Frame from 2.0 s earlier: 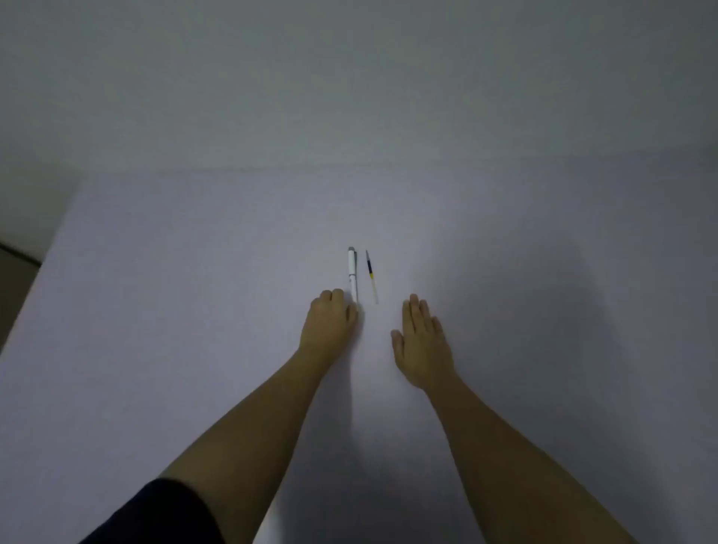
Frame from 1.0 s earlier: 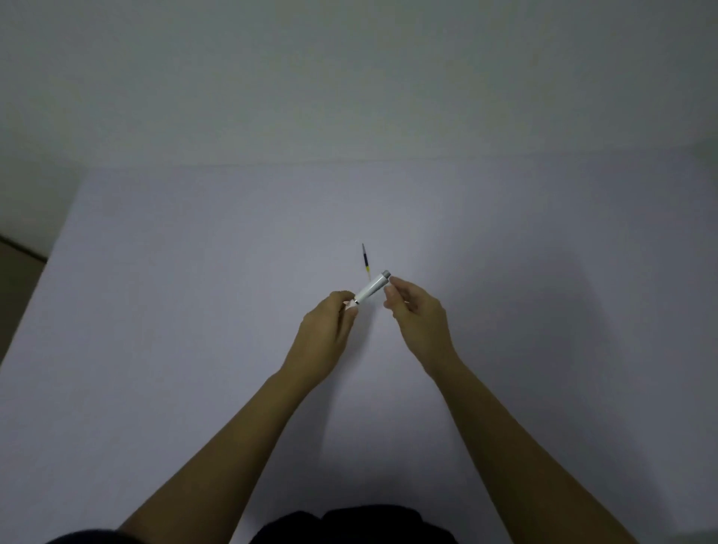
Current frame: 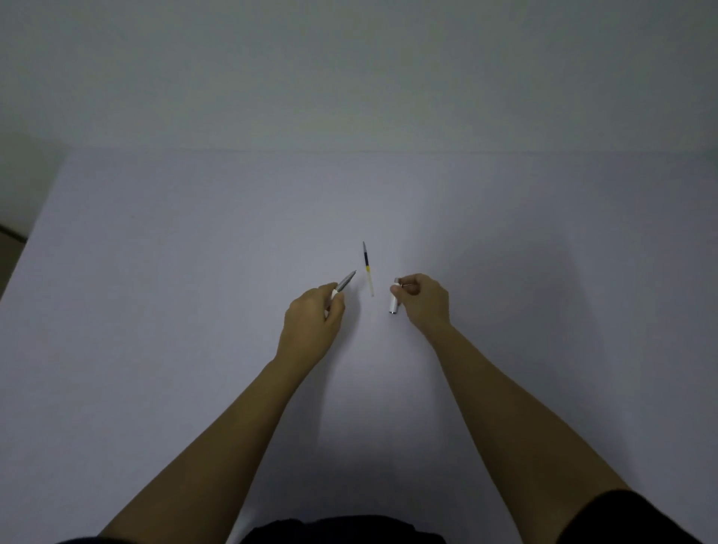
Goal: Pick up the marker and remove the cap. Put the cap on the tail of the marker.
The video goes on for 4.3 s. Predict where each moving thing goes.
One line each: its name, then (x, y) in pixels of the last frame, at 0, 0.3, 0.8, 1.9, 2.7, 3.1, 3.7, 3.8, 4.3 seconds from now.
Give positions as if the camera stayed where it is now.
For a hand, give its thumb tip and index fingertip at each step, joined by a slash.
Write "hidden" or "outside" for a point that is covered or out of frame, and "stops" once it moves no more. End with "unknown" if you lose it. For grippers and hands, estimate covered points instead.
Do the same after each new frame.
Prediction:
white pen barrel: (332, 297) (326, 283) (347, 290) (361, 301) (361, 297) (364, 298) (361, 299) stops
silver pen tip section: (346, 280) (340, 266) (374, 285) (402, 302) (398, 297) (402, 302) (400, 299) (402, 299) (401, 292)
left hand: (334, 291)/(335, 303) (329, 278)/(332, 292) (347, 292)/(350, 284) (365, 304)/(366, 295) (365, 301)/(366, 293) (368, 302)/(370, 295) (367, 302)/(367, 296) (365, 302)/(367, 296) (363, 298)/(368, 290)
right hand: (395, 287)/(400, 285) (393, 284)/(398, 281) (386, 262)/(379, 273) (391, 301)/(388, 295) (394, 287)/(392, 289) (396, 288)/(400, 288) (396, 287)/(397, 283) (397, 297)/(397, 282) (397, 276)/(399, 269)

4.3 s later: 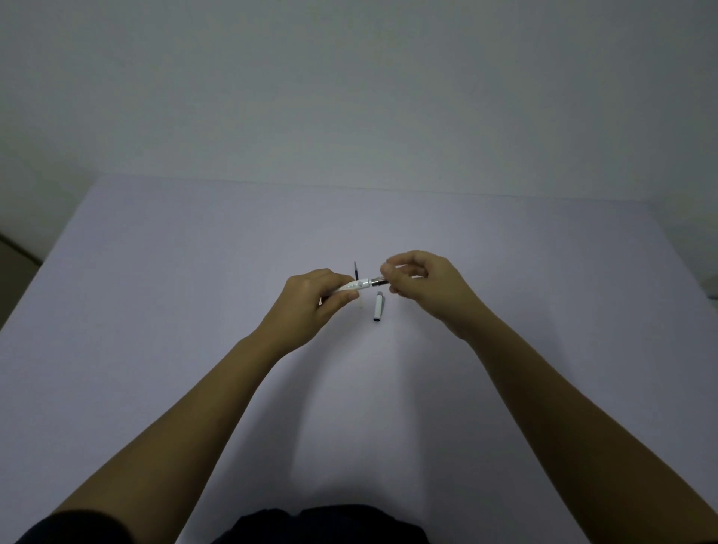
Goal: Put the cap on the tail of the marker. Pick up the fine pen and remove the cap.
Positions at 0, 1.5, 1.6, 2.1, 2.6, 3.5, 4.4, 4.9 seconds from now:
white pen barrel: (350, 286) (338, 274) (338, 274) (338, 276) (317, 259) (311, 255) (321, 262) (345, 281)
silver pen tip section: (384, 280) (388, 304) stops
white pen refill: hidden (364, 255) (364, 253) (369, 242) (363, 282) stops
black and yellow pen refill: (357, 278) (357, 278) (357, 278) (357, 278) (357, 278) (350, 263) (377, 243) (396, 247)
left hand: (354, 290)/(358, 285) (347, 273)/(354, 274) (348, 270)/(356, 272) (346, 272)/(353, 275) (320, 254)/(324, 257) (315, 251)/(319, 253) (328, 261)/(331, 268) (351, 280)/(354, 286)
right hand: (381, 270)/(383, 267) (394, 289)/(400, 288) (395, 279)/(398, 278) (379, 231)/(373, 232) (359, 268)/(365, 272) (354, 268)/(359, 272) (383, 237)/(377, 238) (409, 242)/(408, 239)

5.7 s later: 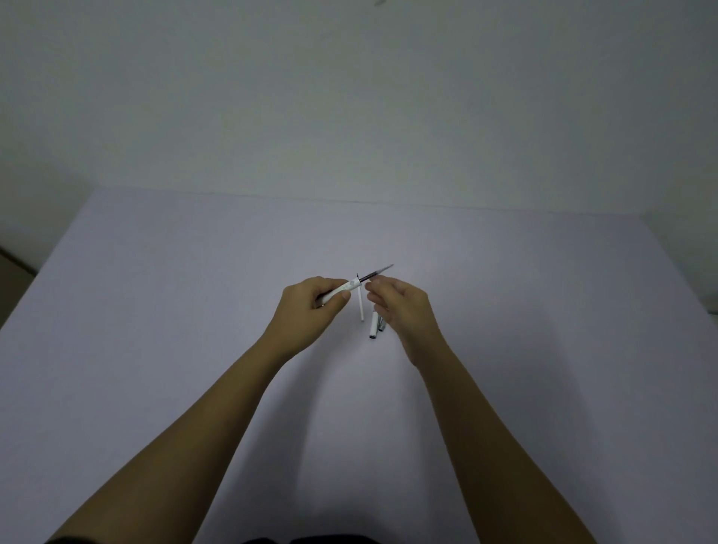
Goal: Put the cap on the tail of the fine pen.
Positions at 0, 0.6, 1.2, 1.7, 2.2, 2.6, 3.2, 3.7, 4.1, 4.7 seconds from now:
white pen barrel: (339, 290) (328, 270) (322, 295) (327, 295) (326, 292) (340, 294) stops
silver pen tip section: (381, 324) (383, 322) (385, 300) (391, 267) (375, 271) (369, 290) stops
black and yellow pen refill: (367, 277) (351, 249) (345, 276) (355, 281) (353, 280) hidden hidden hidden hidden hidden
left hand: (344, 289)/(350, 282) (331, 266)/(337, 262) (326, 295)/(331, 290) (331, 294)/(338, 287) (332, 291)/(340, 285) (340, 293)/(351, 290) stops
right hand: (373, 282)/(367, 279) (387, 309)/(395, 307) (392, 293)/(391, 292) (402, 261)/(402, 254) (387, 264)/(388, 259) (378, 278)/(376, 290) (370, 287)/(364, 277) (367, 285)/(367, 282) stops

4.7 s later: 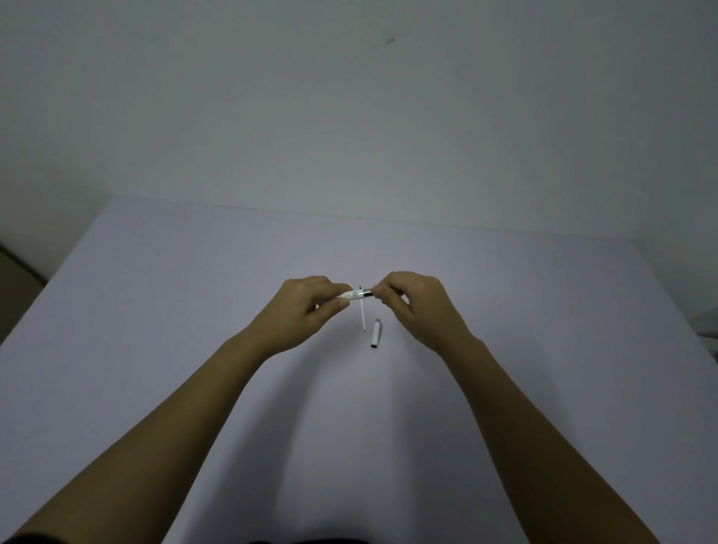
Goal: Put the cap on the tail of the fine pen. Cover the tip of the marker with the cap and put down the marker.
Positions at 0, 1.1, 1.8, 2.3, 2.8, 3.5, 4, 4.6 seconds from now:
white pen barrel: (346, 296) (347, 294) (344, 287) (334, 288) (323, 302) (336, 303) stops
white pen cap: (376, 333) (376, 333) (376, 333) (375, 330) (385, 304) (374, 288) (361, 289) (338, 287)
silver pen tip section: (371, 293) (372, 291) (373, 279) (363, 279) (349, 294) (354, 297) hidden hidden
left hand: (346, 297)/(356, 294) (348, 294)/(357, 291) (341, 286)/(350, 284) (334, 288)/(343, 285) (323, 301)/(332, 300) (334, 303)/(342, 300) (339, 307)/(340, 311) (339, 309)/(331, 320)
right hand: (373, 290)/(375, 293) (374, 289)/(371, 287) (385, 274)/(380, 264) (377, 323)/(387, 325) (386, 303)/(393, 300) (373, 291)/(381, 280) (362, 288)/(363, 278) (374, 329)/(383, 308)

